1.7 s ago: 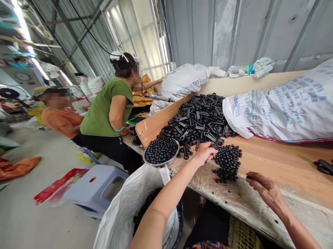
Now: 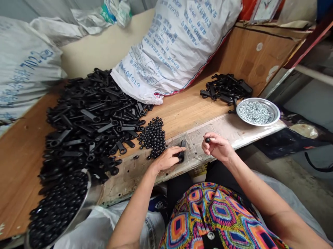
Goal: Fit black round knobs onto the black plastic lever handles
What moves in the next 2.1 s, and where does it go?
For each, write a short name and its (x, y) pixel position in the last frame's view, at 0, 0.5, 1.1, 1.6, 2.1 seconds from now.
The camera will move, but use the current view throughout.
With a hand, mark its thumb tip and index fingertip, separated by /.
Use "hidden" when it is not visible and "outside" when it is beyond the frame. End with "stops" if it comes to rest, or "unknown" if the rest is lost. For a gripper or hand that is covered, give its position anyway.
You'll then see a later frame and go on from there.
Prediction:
black plastic lever handle: (182, 151) (177, 143) (176, 153) (173, 157) (178, 161)
black round knob: (208, 140) (203, 145) (184, 151) (180, 153) (185, 157)
left hand: (179, 158)/(187, 151) (177, 149)/(178, 139) (180, 156)/(181, 149) (176, 160)/(175, 149) (182, 165)/(178, 151)
right hand: (211, 140)/(206, 138) (206, 145)/(202, 143) (186, 149)/(184, 151) (182, 151)/(180, 155) (186, 153)/(187, 158)

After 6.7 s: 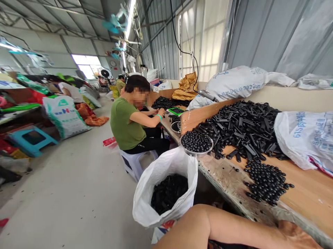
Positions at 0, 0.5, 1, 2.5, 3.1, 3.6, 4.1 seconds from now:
black plastic lever handle: hidden hidden (308, 214) (295, 224) (301, 228) (304, 231) (320, 240)
black round knob: hidden hidden hidden outside (327, 244) (328, 246) outside

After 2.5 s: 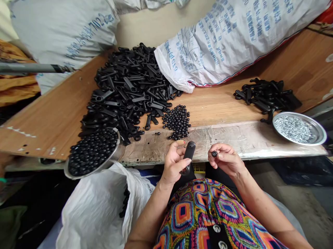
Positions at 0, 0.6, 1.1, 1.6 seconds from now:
black plastic lever handle: (189, 154) (194, 148) (196, 147) (205, 140)
black round knob: (214, 154) (202, 149) (203, 150) (210, 141)
left hand: (190, 159)/(186, 144) (197, 151)/(199, 145) (193, 151)/(195, 140) (200, 142)/(201, 134)
right hand: (218, 156)/(211, 151) (205, 150)/(202, 147) (207, 149)/(204, 149) (212, 139)/(210, 138)

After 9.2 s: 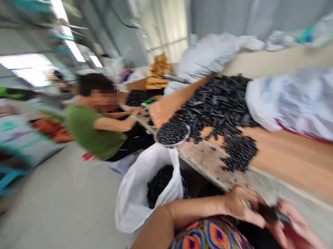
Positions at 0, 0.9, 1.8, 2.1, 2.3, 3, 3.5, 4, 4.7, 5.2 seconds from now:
black plastic lever handle: (271, 213) (266, 197) (269, 194) (304, 202) outside outside hidden hidden hidden hidden
black plastic lever handle: (212, 134) (212, 134) (212, 134) (212, 134) (212, 134) (212, 134) (212, 134) (211, 132) (231, 160) (245, 175)
black round knob: hidden hidden hidden hidden hidden hidden hidden hidden (255, 171) (285, 195)
left hand: (274, 236)/(258, 221) (265, 201)/(272, 203) (258, 188)/(262, 184) (259, 191)/(259, 192) (255, 189)/(255, 188) (214, 153)/(214, 147) (210, 138)/(210, 137) (218, 136)/(217, 135) (232, 152)/(244, 160) (250, 167)/(254, 173)
right hand: (277, 215)/(271, 205) (292, 213)/(285, 205) (316, 191)/(313, 176) (265, 174)/(267, 160) (265, 187)/(260, 176) outside (250, 172)/(248, 172) (255, 176)/(251, 172) (253, 174)/(249, 171) (283, 201)/(280, 193)

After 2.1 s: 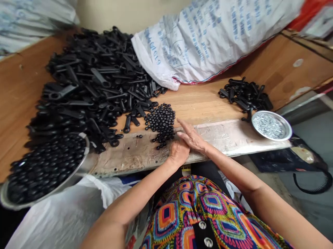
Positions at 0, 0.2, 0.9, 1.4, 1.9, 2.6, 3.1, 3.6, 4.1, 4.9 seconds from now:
black plastic lever handle: (204, 133) (214, 126) (259, 94) hidden hidden hidden hidden hidden hidden hidden
black plastic lever handle: (127, 123) (127, 123) (127, 123) (127, 123) (116, 126) (146, 148) (166, 149) (172, 152) (176, 148) (184, 143)
black round knob: hidden hidden hidden hidden hidden (174, 136) (191, 144) (186, 149) (184, 149) (189, 144)
left hand: (185, 146)/(187, 145) (183, 147)/(184, 145) (134, 147)/(131, 141) (126, 131)/(126, 129) (127, 126)/(127, 124) (140, 139)/(158, 136) (165, 140)/(171, 141) (180, 151)/(179, 141) (179, 152)/(177, 138) (184, 146)/(180, 134)
right hand: (179, 135)/(177, 121) (184, 144)/(179, 137) (247, 97)/(249, 90) (174, 138)/(174, 138) (178, 138)/(176, 136) (173, 142)/(171, 139) (192, 150)/(189, 144) (186, 155)/(185, 148) (186, 151)/(183, 149) (192, 142)/(190, 145)

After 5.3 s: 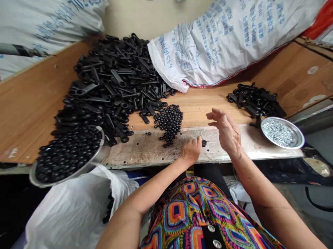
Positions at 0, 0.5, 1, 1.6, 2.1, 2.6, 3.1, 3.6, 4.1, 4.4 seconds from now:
black plastic lever handle: (202, 143) (217, 124) (233, 104) (244, 103) hidden hidden hidden hidden hidden hidden
black plastic lever handle: (144, 118) (144, 118) (144, 118) (144, 118) (144, 118) (144, 118) (157, 131) (176, 133) (196, 144) (194, 143)
black round knob: hidden hidden hidden hidden hidden hidden (185, 131) (196, 141) (219, 146) (222, 150)
left hand: (198, 144)/(200, 137) (194, 144)/(193, 144) (175, 145)/(167, 134) (167, 147)/(164, 140) (133, 126)/(132, 123) (146, 120)/(144, 118) (161, 128)/(165, 127) (182, 132)/(184, 130) (193, 147)/(200, 142) (190, 150)/(198, 145)
right hand: (220, 120)/(211, 113) (195, 141)/(192, 136) (238, 106)/(237, 104) (242, 103)/(240, 102) (189, 131)/(184, 128) (182, 132)/(180, 132) (186, 133)/(186, 133) (199, 143)/(194, 140) (223, 148)/(221, 143) (224, 151)/(222, 147)

